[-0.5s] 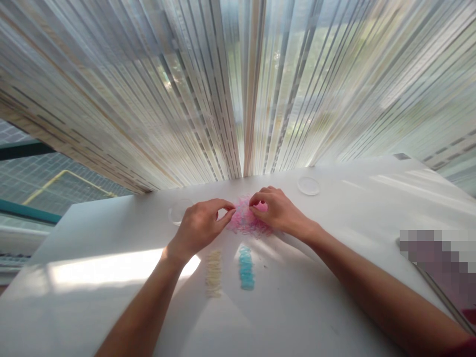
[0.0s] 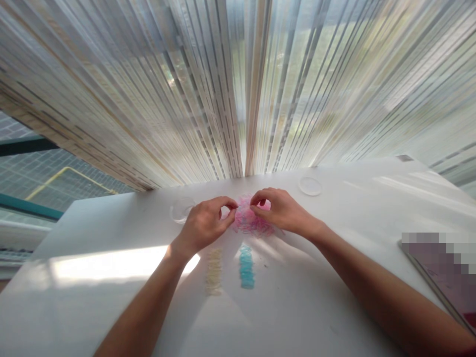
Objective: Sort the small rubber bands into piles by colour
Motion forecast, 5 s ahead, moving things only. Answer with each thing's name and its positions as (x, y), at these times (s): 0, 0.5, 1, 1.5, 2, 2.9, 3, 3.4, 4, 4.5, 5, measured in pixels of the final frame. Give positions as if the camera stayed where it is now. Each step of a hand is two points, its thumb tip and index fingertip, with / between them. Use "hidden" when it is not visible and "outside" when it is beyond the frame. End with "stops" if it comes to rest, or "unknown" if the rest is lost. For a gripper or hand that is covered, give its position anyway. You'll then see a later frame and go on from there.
small yellow rubber band: (237, 207) (239, 208) (219, 249) (211, 294) (210, 293) (213, 297) (212, 296) hidden hidden hidden hidden
small yellow rubber band: (250, 206) (250, 205) (248, 201) (240, 253) (221, 296) (218, 293) hidden hidden hidden hidden hidden
left hand: (233, 213)/(237, 207) (237, 213)/(240, 209) (213, 252)/(217, 251) (200, 295)/(207, 296) (199, 295)/(207, 296) (207, 299)/(206, 302) (206, 299)/(206, 302) (213, 297)/(202, 300) (231, 255)/(232, 252) (246, 219)/(246, 218) (246, 221)/(246, 220)
right hand: (255, 208)/(252, 210) (254, 206)/(253, 209) (252, 203)/(251, 204) (246, 255)/(244, 258) (228, 296)/(225, 304) (225, 292)/(223, 299) (232, 279)/(228, 285) (261, 214)/(255, 212) (259, 220)/(257, 219) (261, 216)/(263, 218) (259, 224)/(254, 217)

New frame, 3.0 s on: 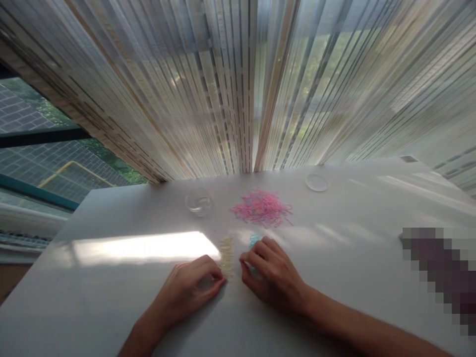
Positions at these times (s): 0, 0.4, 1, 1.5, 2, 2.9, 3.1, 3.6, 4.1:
left hand: (221, 279)/(220, 283) (227, 279)/(217, 281) (245, 240)/(246, 238) (256, 210)/(257, 209) (256, 212)/(256, 211) (253, 208)/(253, 210) (249, 208)/(251, 206) (255, 211)/(254, 210) (254, 210)/(254, 210)
right hand: (246, 262)/(242, 266) (272, 205)/(267, 204) (269, 212)/(268, 210) (272, 208)/(273, 210) (269, 216)/(264, 209) (268, 212)/(266, 211) (268, 212)/(265, 211) (268, 213)/(266, 213) (271, 214)/(269, 212)

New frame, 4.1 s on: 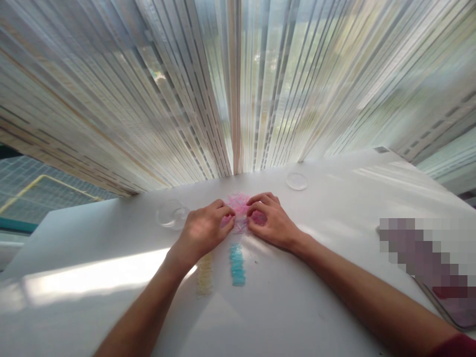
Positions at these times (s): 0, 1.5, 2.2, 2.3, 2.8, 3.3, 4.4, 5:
small yellow rubber band: hidden hidden (239, 217) (239, 216) (242, 214) (222, 224) (203, 296) (203, 301)
left hand: (231, 218)/(233, 217) (238, 223)/(241, 217) (233, 220)/(236, 218) (234, 219)/(236, 217) (237, 218)/(240, 212) (216, 230)/(219, 227) (192, 310)/(198, 302) (198, 329)/(201, 317)

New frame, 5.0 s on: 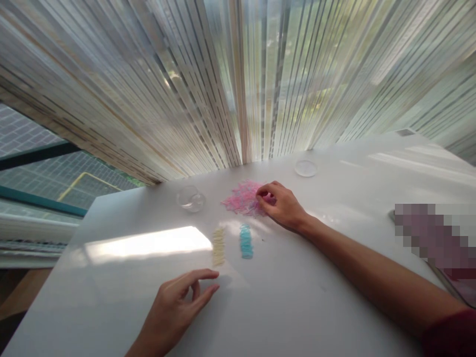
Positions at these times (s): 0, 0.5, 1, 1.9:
left hand: (214, 285)/(216, 278) (208, 281)/(209, 279) (210, 275)/(214, 272) (214, 267)/(215, 266)

